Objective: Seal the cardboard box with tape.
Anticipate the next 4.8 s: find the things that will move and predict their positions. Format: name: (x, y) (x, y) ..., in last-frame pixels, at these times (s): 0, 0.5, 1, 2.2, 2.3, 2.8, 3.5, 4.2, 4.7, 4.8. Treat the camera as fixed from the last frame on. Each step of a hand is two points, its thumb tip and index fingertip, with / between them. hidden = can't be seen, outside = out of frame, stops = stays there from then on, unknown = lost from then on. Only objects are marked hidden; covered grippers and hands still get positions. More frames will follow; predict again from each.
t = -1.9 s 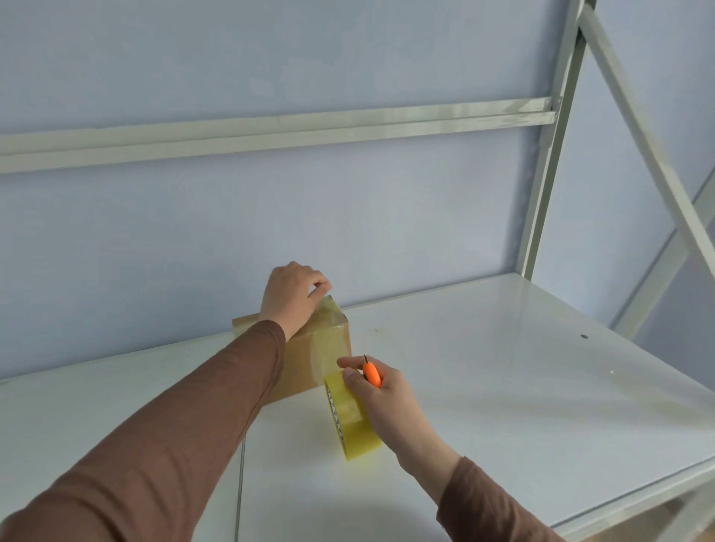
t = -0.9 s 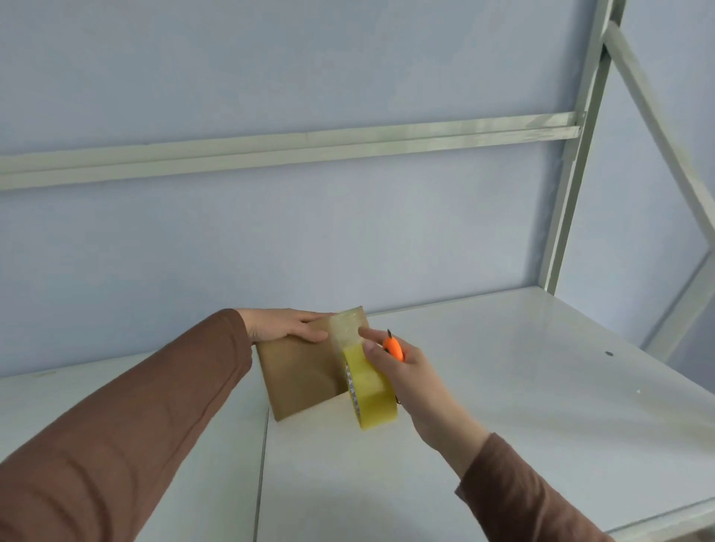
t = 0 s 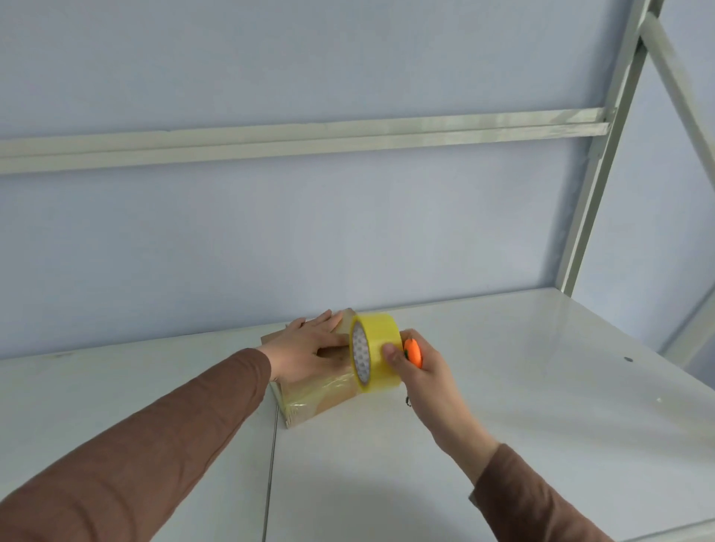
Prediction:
cardboard box: (316, 374) (335, 359) (324, 368) (317, 387) (322, 384) (327, 371) (319, 353) stops
yellow tape roll: (375, 352) (401, 409) (374, 383) (337, 317) (340, 320) (397, 447) (370, 432) (369, 436) (369, 435) (363, 436)
orange carrot-shaped cutter: (413, 353) (444, 380) (403, 360) (344, 333) (340, 321) (375, 395) (412, 370) (376, 370) (382, 367) (376, 355)
left hand: (349, 363)/(362, 338) (342, 331)/(364, 311) (342, 364)/(355, 312) (340, 371)/(337, 320) (340, 375)/(340, 318) (336, 367)/(353, 322) (314, 371)/(315, 351) (360, 384)/(369, 389) (364, 385)/(372, 391) (363, 384)/(374, 391)
right hand: (385, 346)/(389, 359) (401, 369)/(405, 389) (377, 363)/(365, 370) (339, 333)/(350, 282) (341, 323)/(346, 278) (377, 408)/(384, 408) (389, 361)/(390, 348) (373, 364)/(382, 358) (381, 362)/(383, 353) (373, 350)/(380, 344)

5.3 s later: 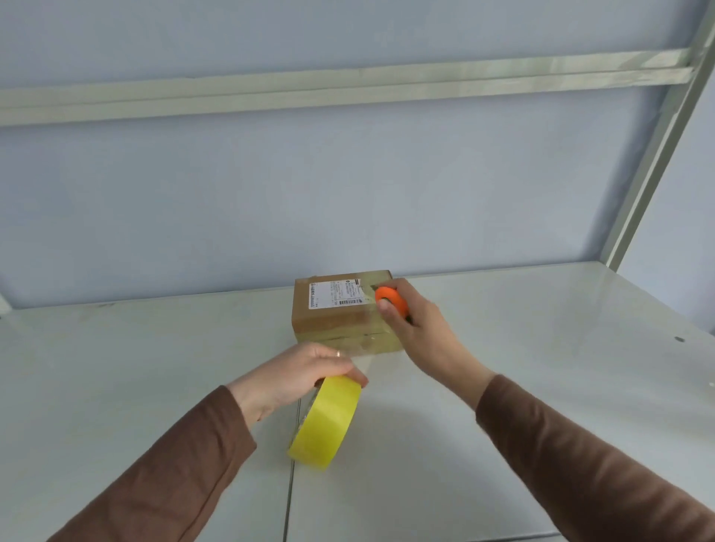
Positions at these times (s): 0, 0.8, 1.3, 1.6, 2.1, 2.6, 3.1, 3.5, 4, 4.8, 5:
cardboard box: (345, 312) (345, 312) (345, 312) (345, 312) (350, 312) (346, 317) (361, 356) (361, 356) (361, 356) (396, 375) (395, 375)
yellow tape roll: (326, 421) (187, 433) (187, 420) stops
orange carrot-shaped cutter: (391, 300) (243, 413) (248, 414) (250, 414) stops
left hand: (358, 363)/(366, 381) (244, 417)/(235, 341) (340, 316)/(340, 298) (372, 303)/(366, 308) (366, 330)/(364, 306) (303, 281)/(308, 276) (322, 342)/(306, 299) (373, 363)/(370, 306) (318, 310)/(303, 291) (372, 345)/(351, 335) (367, 352)/(348, 333)
right hand: (376, 301)/(376, 296) (246, 400)/(258, 396) (383, 301)/(382, 301) (390, 304)/(393, 307) (384, 332)/(396, 311) (393, 303)/(393, 291) (418, 336)/(428, 307) (381, 362)/(379, 310) (397, 324)/(418, 285) (422, 328)/(431, 305) (422, 337)/(432, 311)

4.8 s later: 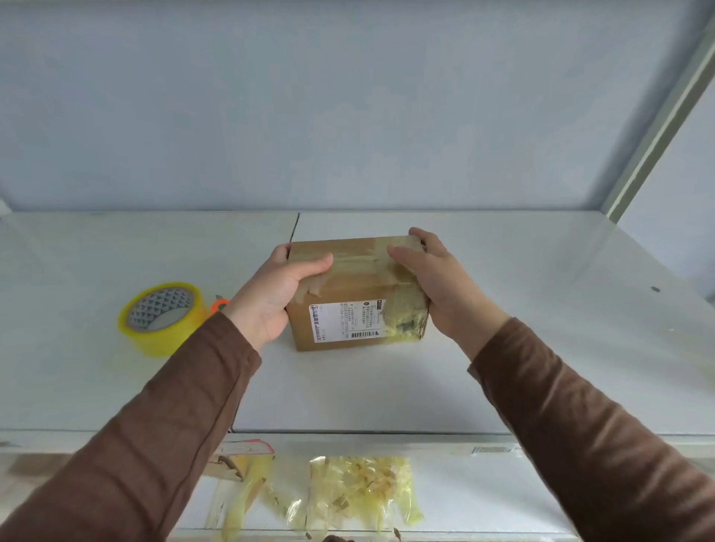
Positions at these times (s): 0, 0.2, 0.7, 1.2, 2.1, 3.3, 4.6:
cardboard box: (357, 292) (358, 292) (347, 299) (345, 309) (344, 312) (358, 278) (358, 260)
yellow tape roll: (163, 318) (163, 318) (163, 318) (163, 318) (163, 318) (163, 318) (238, 353)
orange carrot-shaped cutter: (219, 305) (219, 305) (219, 305) (219, 305) (219, 305) (219, 305) (265, 290)
left hand: (335, 260)/(320, 251) (331, 267)/(316, 249) (307, 285)/(316, 266) (342, 285)/(342, 249) (301, 286)/(282, 244) (351, 264)/(332, 251) (262, 318)/(267, 312)
right hand: (386, 247)/(405, 231) (388, 259)/(403, 236) (384, 289)/(401, 274) (360, 296)/(360, 257) (405, 283)/(418, 260) (379, 269)/(367, 263) (226, 285)/(272, 298)

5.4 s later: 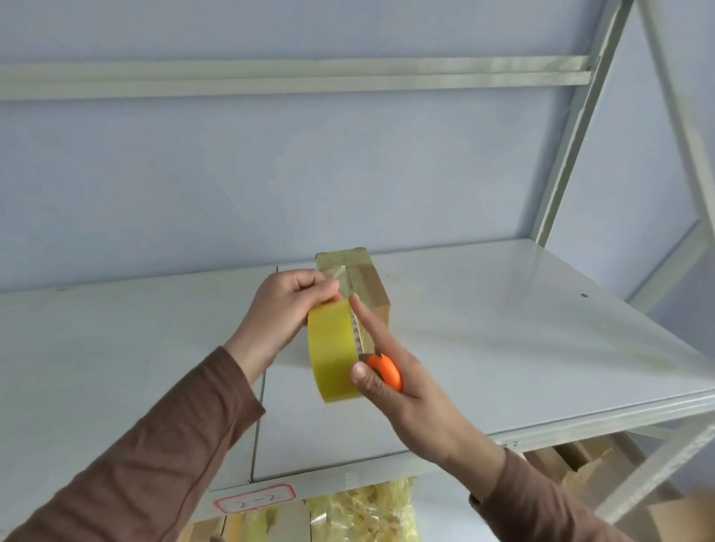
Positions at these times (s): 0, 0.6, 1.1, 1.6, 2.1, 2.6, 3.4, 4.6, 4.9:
cardboard box: (357, 293) (357, 293) (357, 293) (358, 299) (366, 302) (379, 299) (352, 277) (349, 272) (338, 287)
yellow tape roll: (336, 350) (388, 392) (386, 388) (386, 390) (429, 374) (433, 373) (349, 205) (397, 310) (372, 264)
orange carrot-shaped cutter: (384, 372) (412, 351) (406, 350) (405, 357) (442, 337) (445, 334) (382, 205) (414, 289) (410, 252)
left hand: (340, 279)/(340, 299) (345, 225)/(346, 235) (340, 244)/(327, 241) (361, 250)/(351, 266) (351, 247)/(341, 261) (375, 322)/(370, 275) (348, 261)/(334, 235) (343, 251)/(342, 221) (311, 246)/(310, 239)
right hand: (350, 360)/(356, 294) (379, 339)/(368, 335) (375, 342)/(366, 335) (375, 350)/(367, 339) (408, 337)/(398, 326) (412, 332)/(400, 323) (351, 201)/(356, 166) (385, 291)/(375, 272) (376, 257)/(367, 223)

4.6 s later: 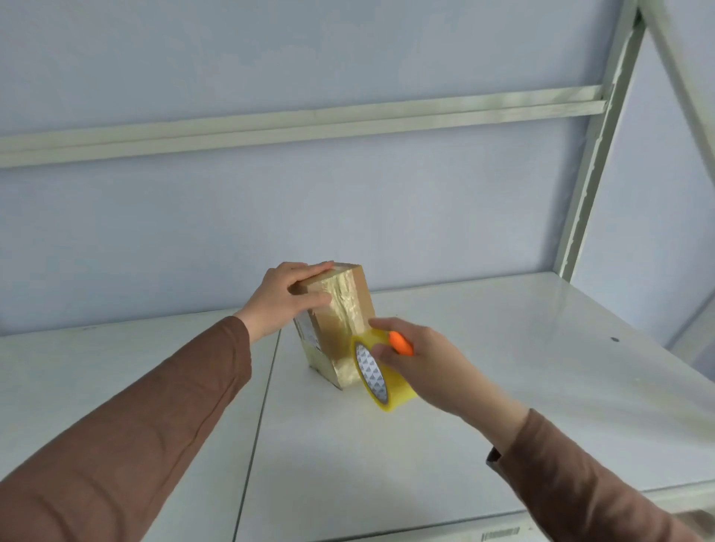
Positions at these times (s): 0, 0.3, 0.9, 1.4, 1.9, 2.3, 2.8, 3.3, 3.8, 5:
cardboard box: (335, 323) (330, 335) (338, 349) (327, 339) (339, 337) (343, 326) stops
yellow tape roll: (382, 369) (350, 320) (322, 293) (357, 346) (401, 416) (358, 412) (362, 410) (362, 422) (360, 426) (146, 455)
orange carrot-shaped cutter: (401, 344) (391, 308) (363, 300) (392, 314) (412, 371) (389, 400) (424, 354) (376, 343) (381, 357) (210, 382)
left hand: (335, 298)/(336, 265) (305, 290)/(307, 282) (314, 309)/(334, 297) (311, 314)/(335, 300) (333, 321)/(344, 307) (334, 346)/(344, 302) (342, 350)/(352, 367) (365, 368)/(375, 372) (364, 371)/(374, 375) (196, 372)/(181, 402)
right hand: (374, 344)/(366, 321) (361, 309)/(353, 273) (336, 295)/(337, 304) (361, 308)/(369, 336) (379, 373)/(384, 394) (363, 378)/(351, 392) (400, 356)/(421, 346) (372, 346)/(376, 336) (379, 353)/(380, 345) (207, 378)/(202, 370)

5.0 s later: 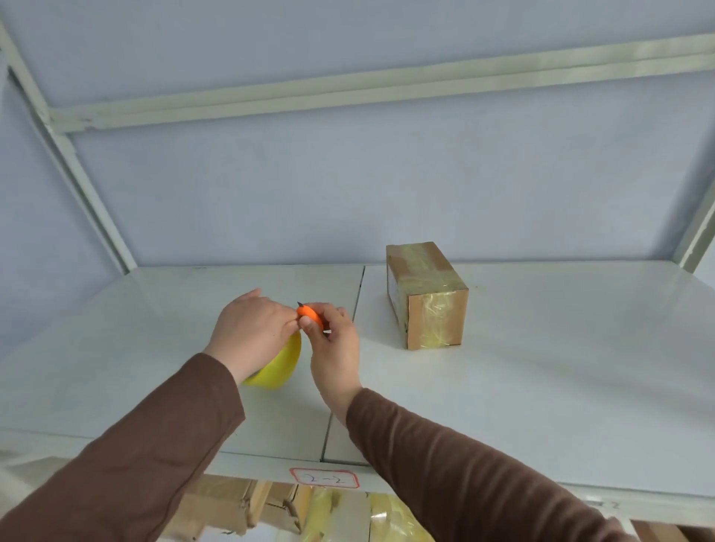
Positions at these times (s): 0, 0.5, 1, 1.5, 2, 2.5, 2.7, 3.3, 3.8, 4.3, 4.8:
cardboard box: (426, 295) (426, 295) (426, 295) (426, 295) (422, 294) (417, 289) (420, 299) (450, 325) (450, 325) (449, 324) (456, 328)
yellow tape roll: (274, 360) (269, 384) (273, 372) stops
orange carrot-shaped cutter: (311, 317) (309, 351) (314, 352) (320, 354) stops
left hand: (296, 310)/(283, 333) (309, 352)/(299, 323) (373, 318)/(362, 281) (431, 292)/(423, 288) (429, 315)/(420, 292) (412, 319)/(431, 286) (415, 308)/(442, 278) (440, 291)/(430, 258) (454, 324)/(441, 269) (411, 282)/(421, 290) (386, 272)/(417, 286)
right hand: (305, 317)/(301, 309) (314, 343)/(305, 342) (415, 286)/(408, 280) (443, 292)/(446, 294) (438, 312)/(444, 293) (420, 318)/(446, 293) (437, 319)/(453, 290) (465, 303)/(465, 255) (446, 335)/(444, 270) (494, 282)/(471, 291) (526, 276)/(489, 289)

